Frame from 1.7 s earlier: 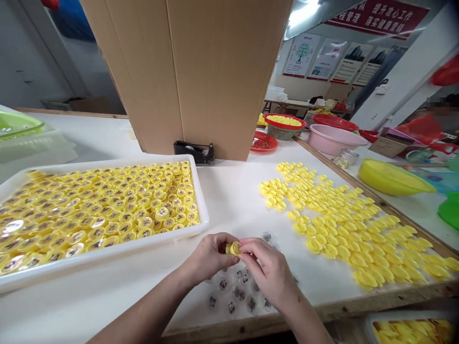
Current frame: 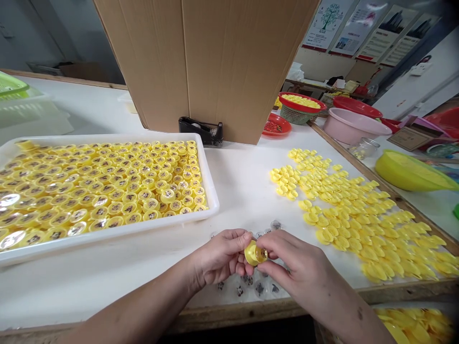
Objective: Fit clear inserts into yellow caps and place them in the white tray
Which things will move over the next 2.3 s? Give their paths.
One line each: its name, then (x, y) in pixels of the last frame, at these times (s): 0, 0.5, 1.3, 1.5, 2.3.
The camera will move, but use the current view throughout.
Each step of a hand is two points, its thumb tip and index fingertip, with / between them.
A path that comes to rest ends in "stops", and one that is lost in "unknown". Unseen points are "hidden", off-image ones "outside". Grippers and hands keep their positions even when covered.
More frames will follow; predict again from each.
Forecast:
yellow plastic cap: (255, 253) (254, 251) (254, 241) (251, 240) (158, 190)
left hand: (255, 232)/(255, 248) (256, 231)/(257, 250) (257, 253)/(255, 243) (257, 253)/(252, 244) (154, 188)/(164, 187)
right hand: (268, 259)/(258, 256) (267, 257)/(251, 251) (260, 247)/(256, 243) (258, 245)/(253, 244) (180, 206)/(183, 200)

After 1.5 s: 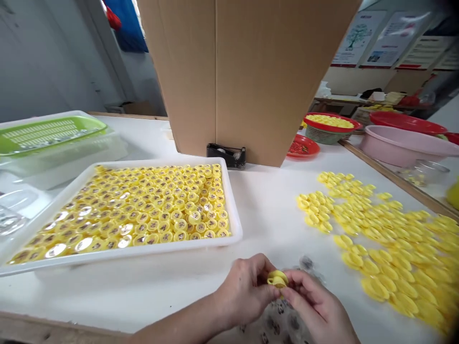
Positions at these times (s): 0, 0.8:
yellow plastic cap: (277, 279) (188, 214)
left hand: (283, 296)/(277, 284) (185, 212)/(193, 211)
right hand: (284, 287)/(278, 283) (206, 230)/(208, 225)

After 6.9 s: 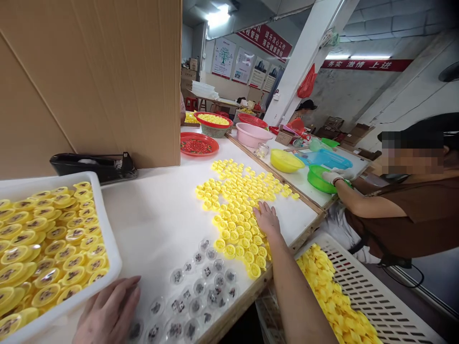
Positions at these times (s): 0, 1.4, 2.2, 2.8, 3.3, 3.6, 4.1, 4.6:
bunch of yellow caps: (244, 229) (227, 232) (225, 228) stops
yellow plastic cap: hidden hidden hidden hidden hidden (197, 222) (185, 226) (163, 271)
clear printed insert: hidden hidden hidden hidden hidden (203, 255) (203, 259) (182, 274)
left hand: (133, 295)/(135, 282) (138, 296)/(142, 285) (159, 289)/(167, 279) (154, 255)/(169, 254) (191, 238)/(199, 235) (191, 225)/(191, 216) (186, 232)/(188, 222) (175, 270)/(175, 260)
right hand: (255, 215)/(259, 207) (237, 205)/(241, 199) (179, 281)/(172, 285) (168, 290)/(157, 275) (189, 271)/(184, 268) (202, 260)/(200, 250) (205, 262)/(203, 253) (184, 280)/(179, 265)

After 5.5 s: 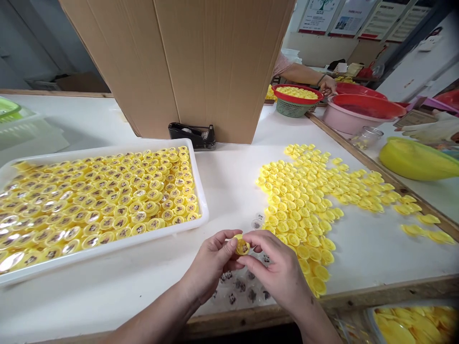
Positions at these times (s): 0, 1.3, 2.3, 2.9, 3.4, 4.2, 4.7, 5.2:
yellow plastic cap: (241, 245) (243, 242) (242, 244) (167, 165) hidden hidden hidden hidden
left hand: (241, 239)/(243, 235) (249, 243)/(246, 234) (241, 249)/(244, 237) (172, 167)/(170, 164) (179, 160)/(177, 156) (225, 234)/(229, 231) (229, 228)/(235, 227) (225, 227)/(231, 225)
right hand: (247, 252)/(242, 243) (253, 248)/(243, 239) (245, 248)/(244, 243) (250, 242)/(249, 230) (247, 244)/(246, 234) (272, 206)/(268, 211) (253, 220)/(249, 225) (251, 208)/(255, 207)

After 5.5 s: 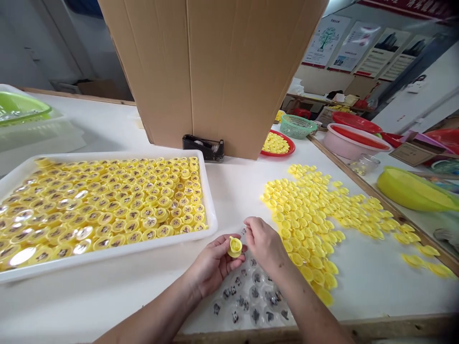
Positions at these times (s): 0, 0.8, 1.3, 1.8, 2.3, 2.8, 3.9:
yellow plastic cap: (235, 247) (241, 263) (241, 257) (239, 254) (243, 260) (244, 261) (239, 247)
clear printed insert: (245, 232) (248, 246) (251, 257) (250, 254) (254, 245) (246, 248) (243, 256)
left hand: (233, 240)/(238, 237) (244, 254)/(250, 257) (239, 250)/(246, 248) (237, 247)/(244, 244) (240, 250)/(247, 252) (242, 253)/(248, 254) (236, 247)/(238, 239)
right hand: (252, 230)/(243, 225) (249, 273)/(241, 259) (248, 263)/(247, 254) (248, 261)/(245, 249) (254, 245)/(253, 248) (251, 249)/(244, 248) (249, 257)/(248, 248)

